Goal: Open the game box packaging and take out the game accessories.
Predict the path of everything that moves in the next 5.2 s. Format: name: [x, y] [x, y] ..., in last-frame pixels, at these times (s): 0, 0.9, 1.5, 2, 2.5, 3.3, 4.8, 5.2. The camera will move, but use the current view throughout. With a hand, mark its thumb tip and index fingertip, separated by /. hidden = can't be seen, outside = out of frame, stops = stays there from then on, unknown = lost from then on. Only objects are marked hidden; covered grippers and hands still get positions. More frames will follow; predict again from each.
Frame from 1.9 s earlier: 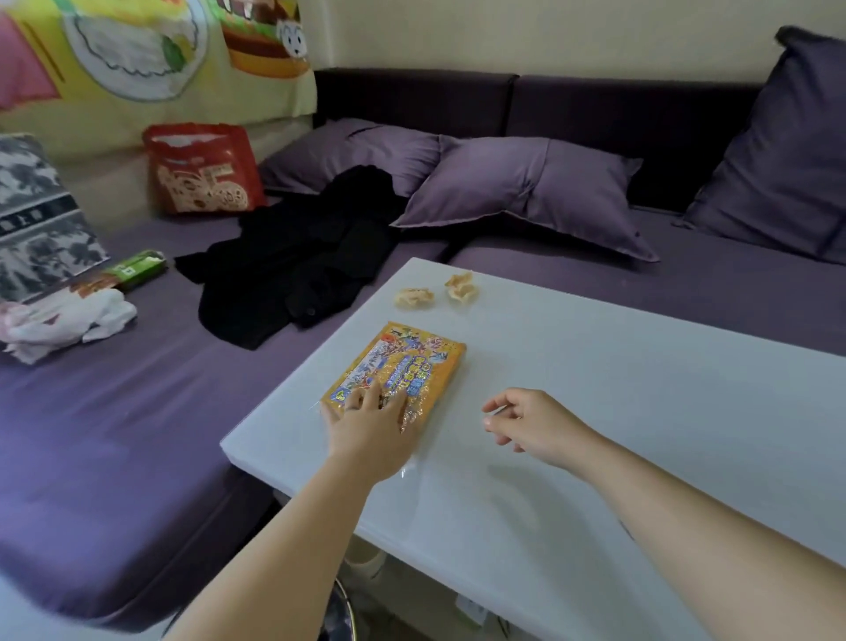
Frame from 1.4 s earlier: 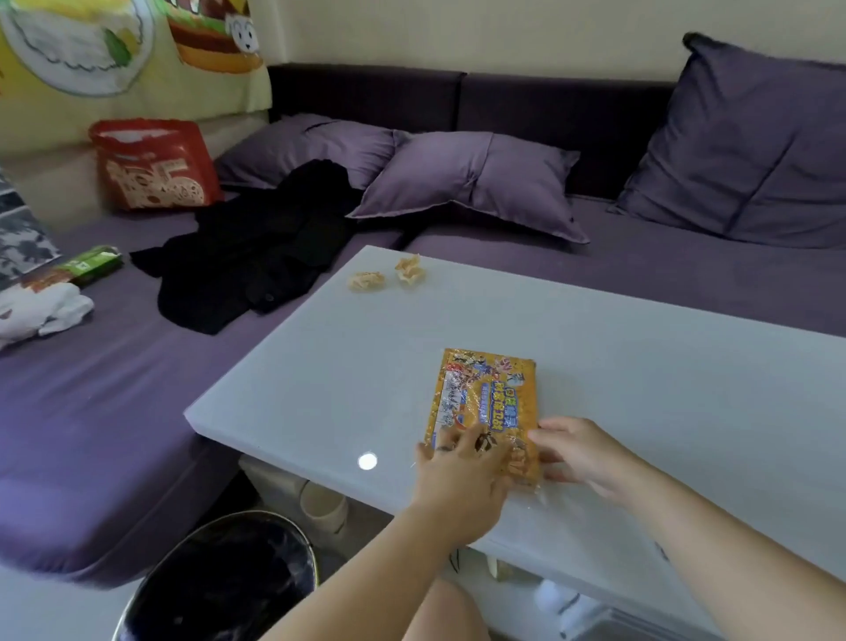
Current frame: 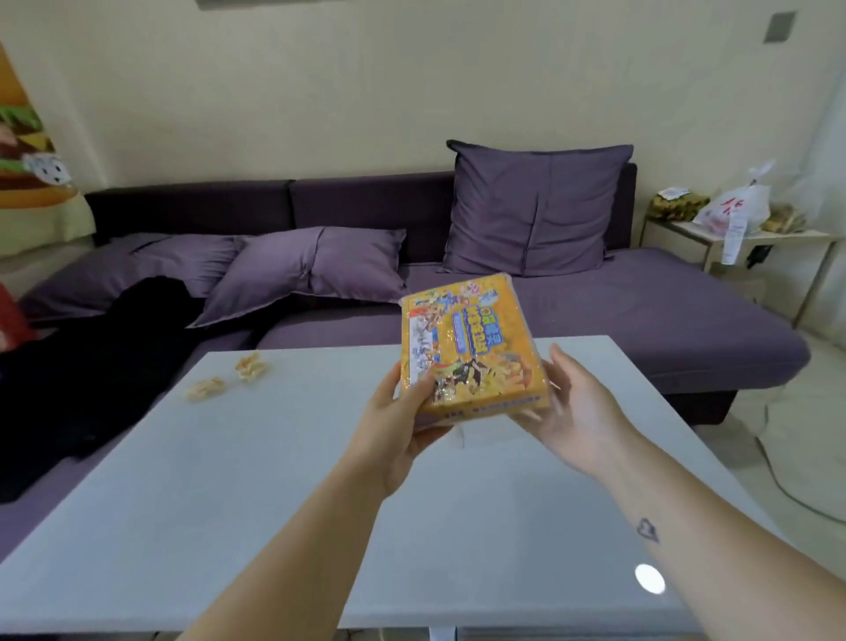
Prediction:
yellow game box: [471, 349] [437, 305] [397, 480] [402, 493] [419, 489] [424, 459] [310, 477] [335, 476]
clear plastic wrapper: [476, 349] [487, 307] [463, 479] [473, 506] [475, 501] [449, 459] [62, 509] [94, 491]
left hand: [434, 373]/[437, 354] [394, 343]/[410, 340] [348, 493]/[368, 502] [322, 506]/[337, 495] [350, 484]/[363, 496] [330, 464]/[341, 461] [90, 540]/[11, 534] [134, 543]/[116, 519]
right hand: [541, 349]/[517, 362] [524, 345]/[529, 343] [544, 472]/[541, 480] [528, 499]/[508, 492] [484, 522]/[471, 508] [461, 461]/[460, 474] [339, 458]/[338, 468] [356, 455]/[357, 461]

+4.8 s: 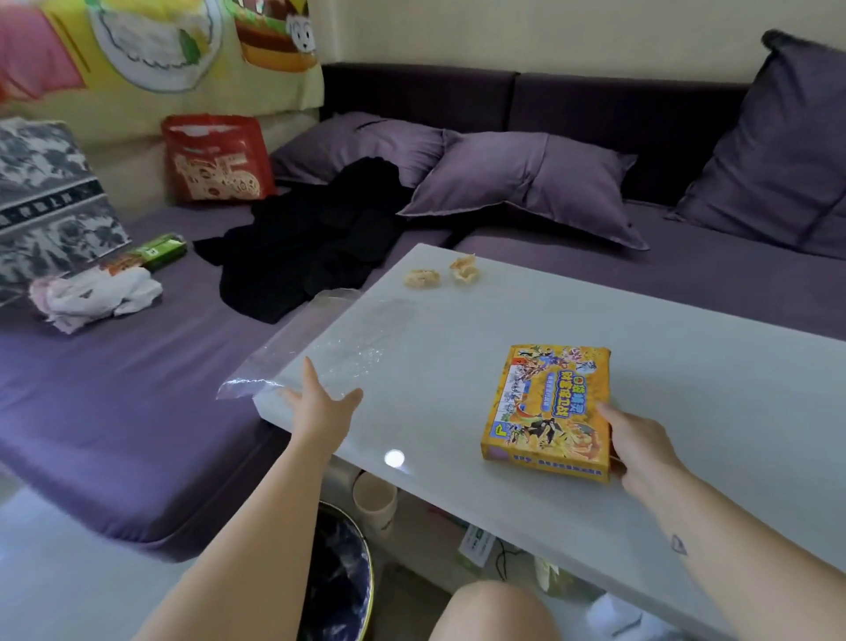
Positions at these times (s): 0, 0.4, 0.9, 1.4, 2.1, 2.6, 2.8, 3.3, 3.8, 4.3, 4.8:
yellow game box: [550, 408] [568, 416] [571, 442] [625, 456] [673, 455] [686, 438] [692, 441] [698, 446] [720, 442] [723, 432] [646, 360]
colorful paper game board: hidden hidden hidden hidden hidden hidden hidden hidden [633, 415] [615, 408] [456, 340]
clear plastic tray with game pieces: hidden hidden hidden hidden hidden hidden hidden hidden [641, 441] [625, 409] [457, 353]
left hand: [360, 387]/[303, 357] [382, 401]/[365, 373] [471, 380]/[466, 355] [560, 397]/[573, 409] [606, 420]/[634, 438] [613, 411]/[616, 396] [630, 409]/[635, 436] [652, 433]/[655, 443] [613, 407]/[611, 411] [626, 406]/[609, 405] [418, 346]/[418, 352]
right hand: [591, 402]/[585, 412] [605, 405]/[596, 410] [616, 407]/[601, 402] [677, 404]/[680, 403] [777, 461]/[751, 458] [798, 448]/[776, 448] [804, 446]/[779, 444] [813, 447]/[789, 442] [827, 447]/[805, 444] [829, 432]/[804, 430] [724, 357]/[711, 368]

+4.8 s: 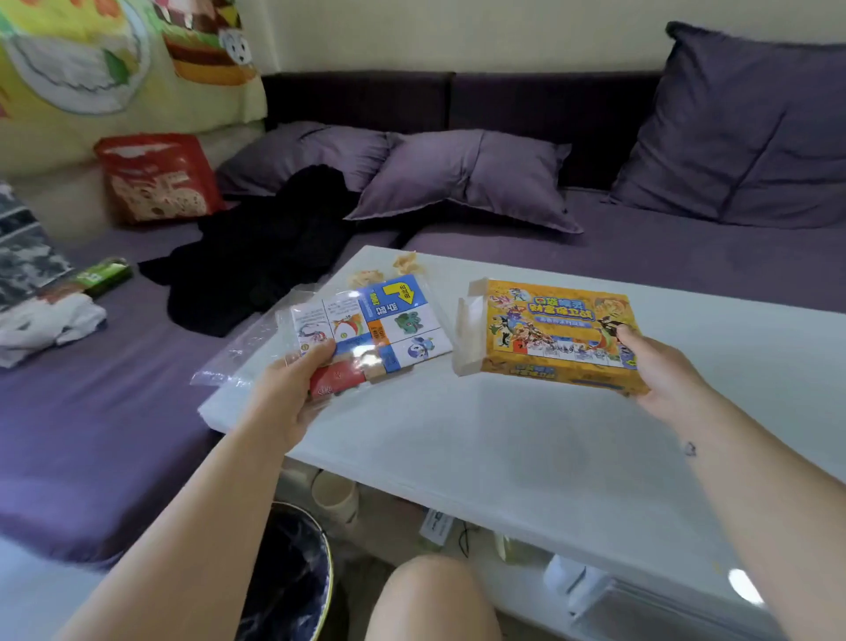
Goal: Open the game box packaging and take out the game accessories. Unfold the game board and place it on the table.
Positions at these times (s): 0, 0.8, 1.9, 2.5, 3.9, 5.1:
yellow game box: [558, 334] hidden [312, 319] stops
colorful paper game board: [373, 333] [261, 308] [387, 387] [386, 383] [759, 229] [843, 288]
clear plastic tray with game pieces: [364, 344] [257, 317] [380, 395] [377, 396] [386, 391] [386, 391]
left hand: [335, 342]/[338, 348] [228, 319]/[233, 327] [361, 396]/[324, 403] [376, 404]/[347, 415] outside/[799, 249] [751, 196]/[815, 168]
right hand: [614, 324]/[606, 335] [405, 298]/[402, 310] [429, 384]/[427, 375] [425, 353]/[426, 356] outside outside

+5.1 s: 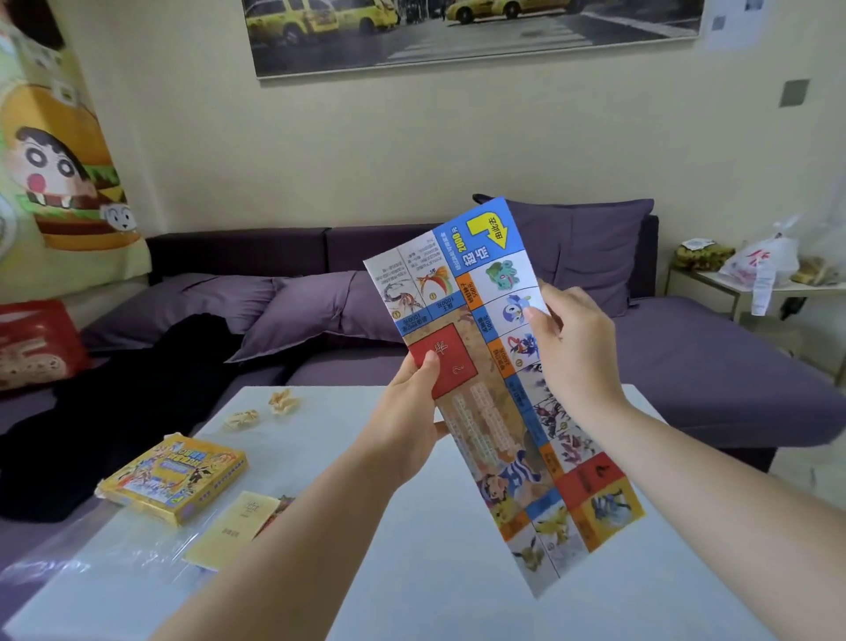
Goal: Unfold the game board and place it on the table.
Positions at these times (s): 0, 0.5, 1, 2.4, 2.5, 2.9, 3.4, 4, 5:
colorful paper game board: [500, 394] [486, 347] [440, 387] [469, 485] [467, 483] [456, 484] [454, 476] [451, 456] [451, 456]
left hand: [434, 347]/[459, 329] [395, 332]/[360, 282] [405, 312]/[413, 309] [419, 505]/[403, 472] [417, 501]/[399, 472] [429, 499]/[417, 464] [427, 490]/[411, 456] [305, 500]/[307, 473] [234, 543]/[237, 516]
right hand: [535, 305]/[527, 286] [522, 273]/[512, 273] [448, 317]/[451, 293] [523, 491]/[533, 464] [521, 488]/[531, 460] [509, 491]/[521, 464] [506, 483]/[518, 456] [379, 504]/[381, 496] [270, 560]/[260, 545]

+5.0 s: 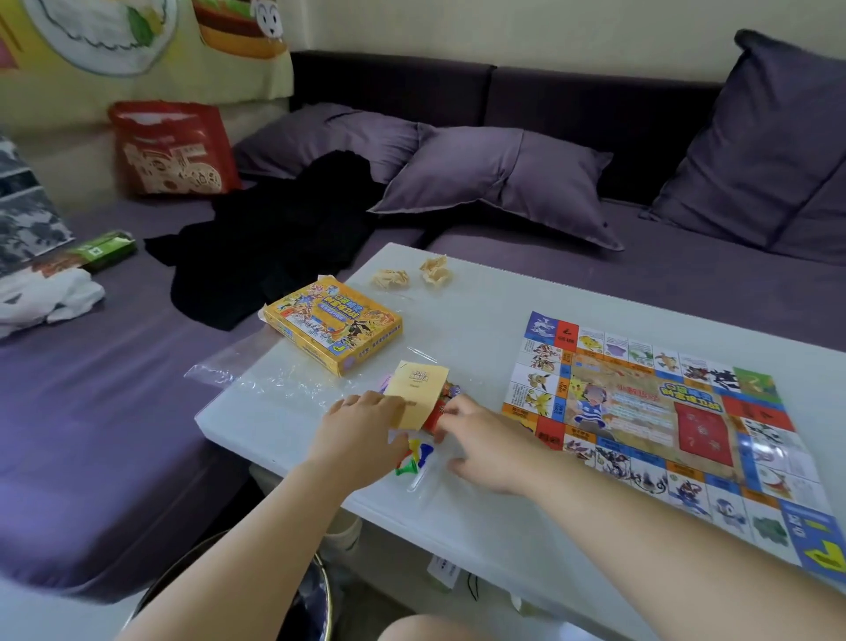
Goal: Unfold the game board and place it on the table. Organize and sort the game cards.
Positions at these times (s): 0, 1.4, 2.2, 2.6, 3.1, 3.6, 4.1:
pale yellow paper sheet: [410, 398] [295, 374] stops
left hand: [407, 422]/[406, 391] [313, 379]/[311, 387] [380, 412]/[374, 378] stops
right hand: [447, 455]/[433, 433] [433, 426]/[427, 417] [378, 403]/[406, 398] [376, 400]/[401, 387] [371, 393]/[391, 387] stops

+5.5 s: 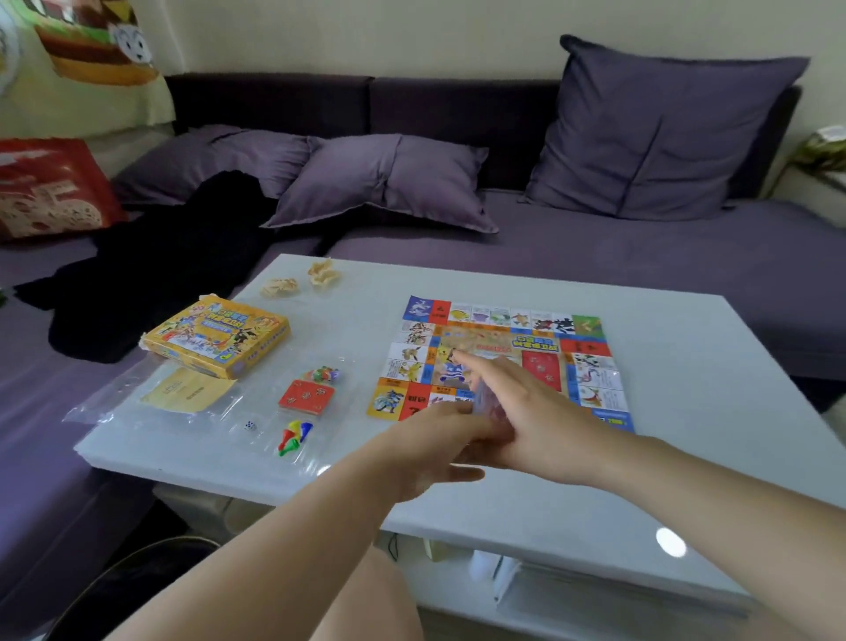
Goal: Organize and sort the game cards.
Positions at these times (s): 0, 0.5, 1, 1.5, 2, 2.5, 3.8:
stack of pink play money: [492, 407] [515, 437] [456, 440] [368, 453] [343, 455] [345, 447] [345, 447]
stack of red cards: [307, 397] [307, 397] [307, 397] [307, 397] [307, 397] [307, 397] [295, 378]
left hand: [511, 424]/[519, 432] [537, 440]/[540, 444] [478, 454]/[482, 457] [341, 420]/[346, 401] [296, 430]/[308, 416] [286, 403]/[292, 381] [300, 397]/[270, 337]
right hand: [461, 446]/[446, 345] [495, 457]/[467, 386] [435, 472]/[429, 405] [358, 473]/[364, 445] [326, 471]/[339, 445] [299, 387]/[317, 370] [281, 374]/[292, 366]

